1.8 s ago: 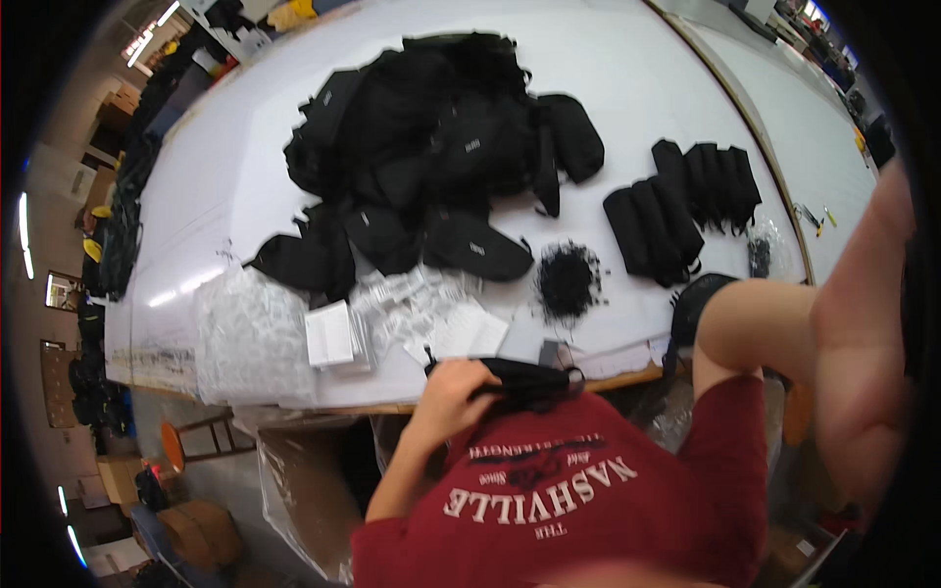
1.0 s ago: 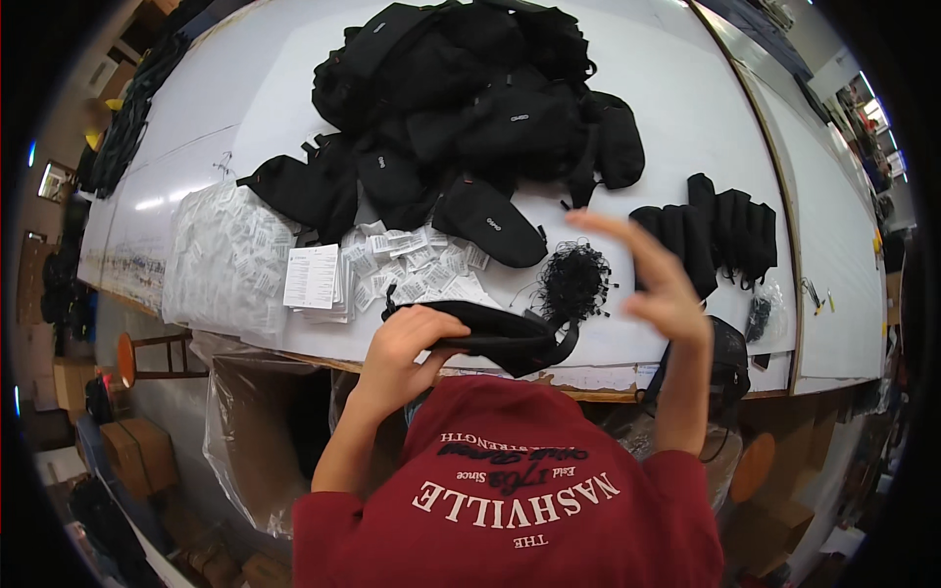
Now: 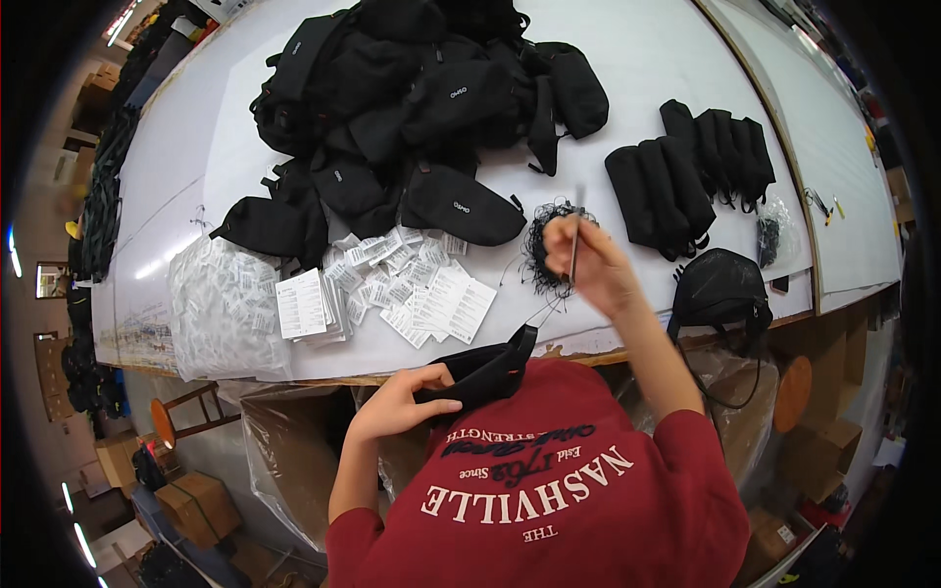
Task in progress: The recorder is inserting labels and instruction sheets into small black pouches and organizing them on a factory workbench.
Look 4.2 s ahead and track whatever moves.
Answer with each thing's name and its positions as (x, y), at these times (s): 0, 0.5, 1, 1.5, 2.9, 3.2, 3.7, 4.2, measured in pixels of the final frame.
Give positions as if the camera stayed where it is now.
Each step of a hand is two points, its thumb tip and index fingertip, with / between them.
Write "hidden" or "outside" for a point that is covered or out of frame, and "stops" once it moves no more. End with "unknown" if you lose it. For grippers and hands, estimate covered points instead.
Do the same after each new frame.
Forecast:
black zip pouch: (478, 375) (477, 343) (500, 349) (487, 331) (455, 274) (470, 291) (493, 321) (380, 245)
black and white hang tag: (575, 243) (547, 203) hidden hidden hidden hidden hidden hidden
left hand: (458, 405)/(448, 398) (453, 375)/(447, 358) (485, 362)/(486, 348) (382, 248)/(378, 242) (443, 276)/(444, 254) (467, 289)/(467, 267) (471, 266)/(483, 240) (311, 166)/(344, 166)
right hand: (582, 220)/(571, 236) (544, 198)/(552, 216) (508, 359)/(524, 346) (519, 354)/(530, 338) (509, 246)/(515, 233) (500, 223)/(503, 211) (497, 275)/(499, 267) (442, 308)/(434, 302)

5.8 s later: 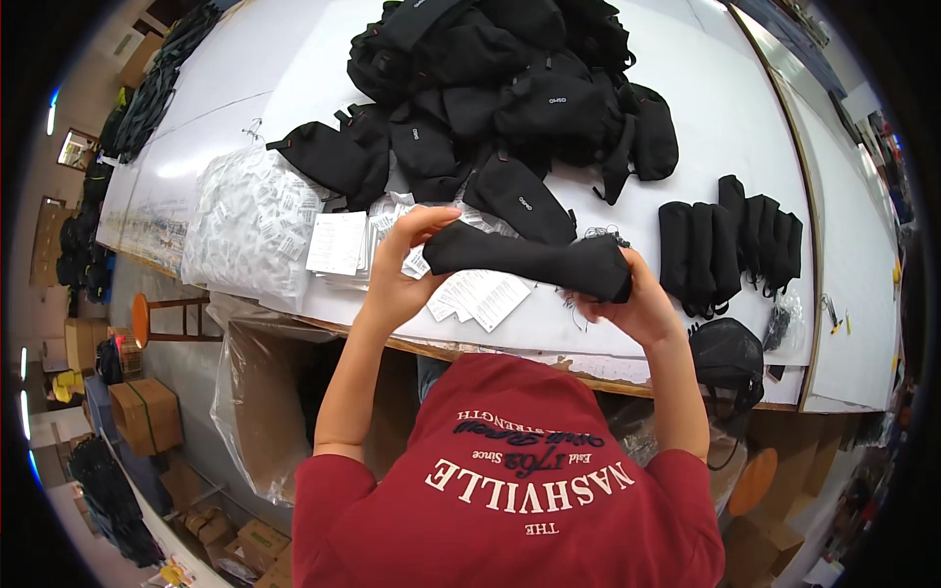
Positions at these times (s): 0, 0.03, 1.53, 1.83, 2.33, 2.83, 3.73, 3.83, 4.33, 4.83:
black zip pouch: (526, 260) (525, 256) (746, 252) (734, 240) (714, 232) stops
folded black pouch: (731, 204) (731, 204) (731, 204) (731, 204) (728, 205) (729, 216) (736, 230) stops
black and white hang tag: hidden hidden (495, 291) (495, 291) (495, 291) (495, 291) (483, 292) (475, 295) (483, 288) (500, 289)
thin black tag string: hidden hidden hidden hidden hidden hidden (543, 277) (539, 277) (585, 243) (537, 277)
left hand: (470, 267)/(458, 213) (470, 271)/(456, 216) (458, 293)/(462, 283) (449, 292)/(450, 282) (447, 292)/(449, 284) (445, 288)/(445, 279) (455, 304)/(443, 299) (449, 305)/(437, 300) (504, 317)/(477, 261) (501, 288)/(499, 277)
right hand: (617, 250)/(583, 258) (612, 255)/(572, 264) (739, 274)/(747, 263) (726, 261)/(744, 247) (720, 223)/(719, 228) (735, 234)/(738, 237) (557, 281)/(558, 275) (544, 276)/(544, 270) (595, 250)/(603, 245) (542, 283)/(547, 277)

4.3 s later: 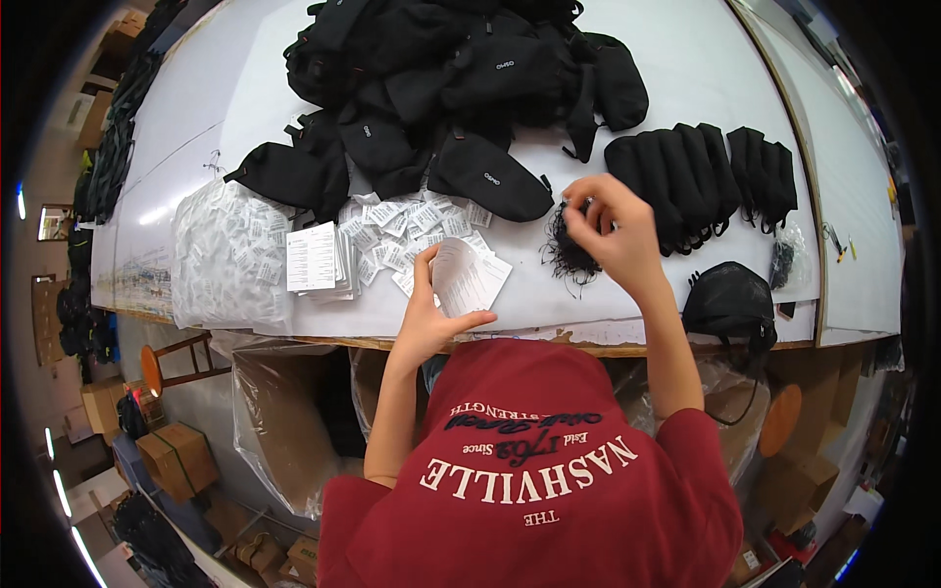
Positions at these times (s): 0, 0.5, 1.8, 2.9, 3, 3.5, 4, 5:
black zip pouch: (490, 178) (490, 178) (490, 178) (477, 272) (480, 275) (469, 259) (491, 274) (495, 268)
black and white hang tag: (460, 278) (476, 277) (495, 289) hidden hidden (522, 235) (516, 251) (504, 279)
thin black tag string: (560, 210) (513, 257) (505, 271) (514, 241) (515, 260) (548, 237) (537, 247) (526, 249)
left hand: (489, 302)/(451, 249) (479, 275)/(475, 263) (494, 268)/(496, 268) (483, 257)/(492, 237) (487, 258)/(492, 240) (447, 228)/(447, 226) (525, 254)/(519, 252) (518, 258)/(496, 242)
right hand: (572, 216)/(580, 209) (520, 263)/(524, 255) (511, 280)/(516, 285) (527, 255)/(527, 248) (523, 258)/(520, 249) (570, 235)/(572, 223) (550, 234)/(552, 241) (533, 245)/(542, 254)

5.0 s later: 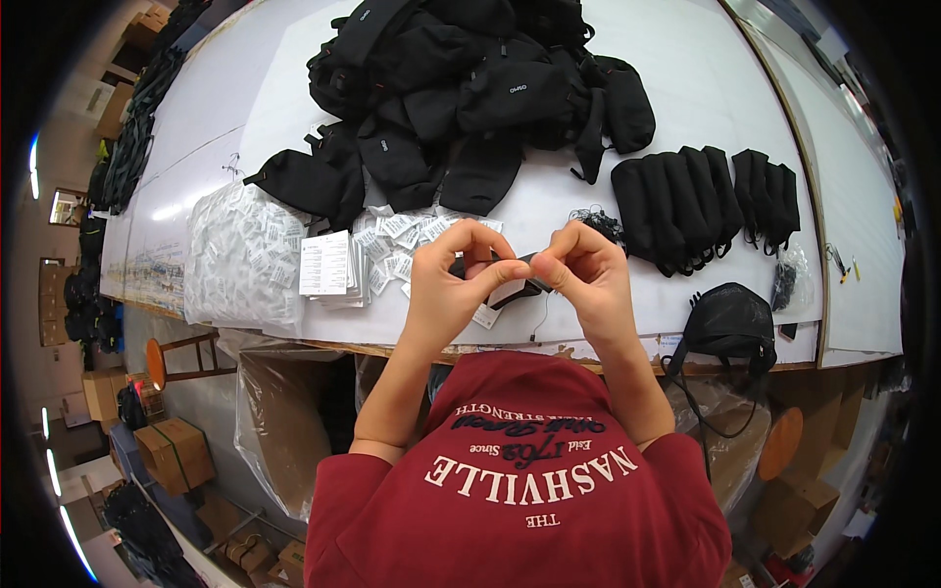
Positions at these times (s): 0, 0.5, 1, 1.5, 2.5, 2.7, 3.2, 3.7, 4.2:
black zip pouch: (500, 282) (486, 273) (504, 262) (515, 279) (513, 254) (505, 256) (492, 266) (482, 373) (475, 374)
black and white hang tag: (507, 291) (500, 241) (486, 314) (496, 333) hidden hidden hidden hidden (472, 319)
left hand: (522, 272)/(501, 257) (485, 238)/(471, 233) (449, 215)/(467, 225) (474, 228)/(483, 240) (481, 267)/(498, 245) (487, 281)/(489, 265) (492, 298)/(500, 285) (456, 402)/(453, 383) (461, 402)/(483, 366)
right hand: (535, 260)/(543, 268) (517, 254)/(513, 272) (529, 247)/(538, 225) (524, 237)/(542, 216) (523, 239)/(541, 238) (521, 236)/(540, 237) (508, 246)/(527, 244) (550, 348)/(524, 324) (500, 370)/(479, 342)

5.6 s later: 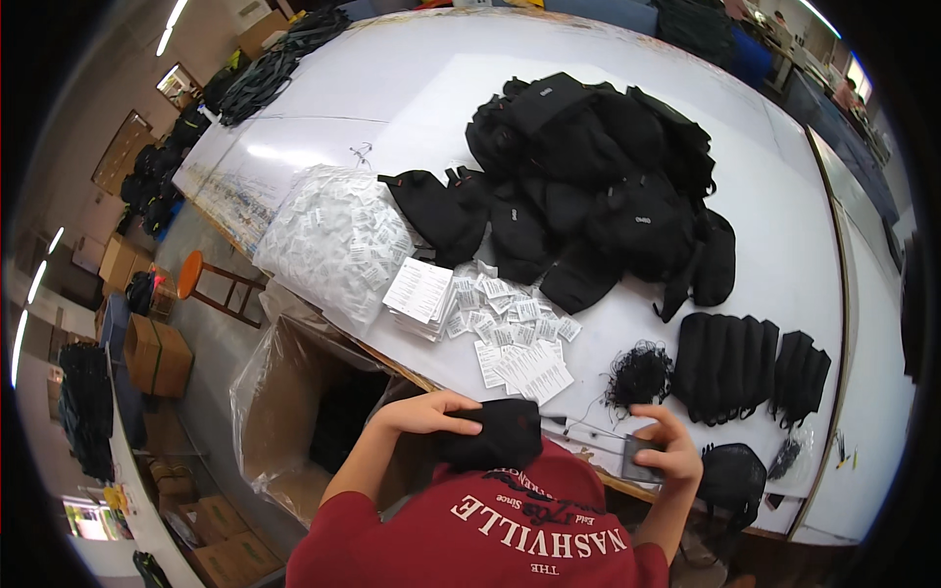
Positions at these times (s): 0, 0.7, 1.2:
black zip pouch: (493, 434) (505, 460) (536, 423)
black and white hang tag: (643, 459) (602, 344) (629, 354)
thin black tag string: (585, 431) (582, 407) hidden
left hand: (478, 432)/(492, 425) (495, 463)/(501, 454) (500, 436)/(500, 424)
right hand: (631, 453)/(628, 413) (622, 340)/(592, 366) (637, 353)/(641, 390)

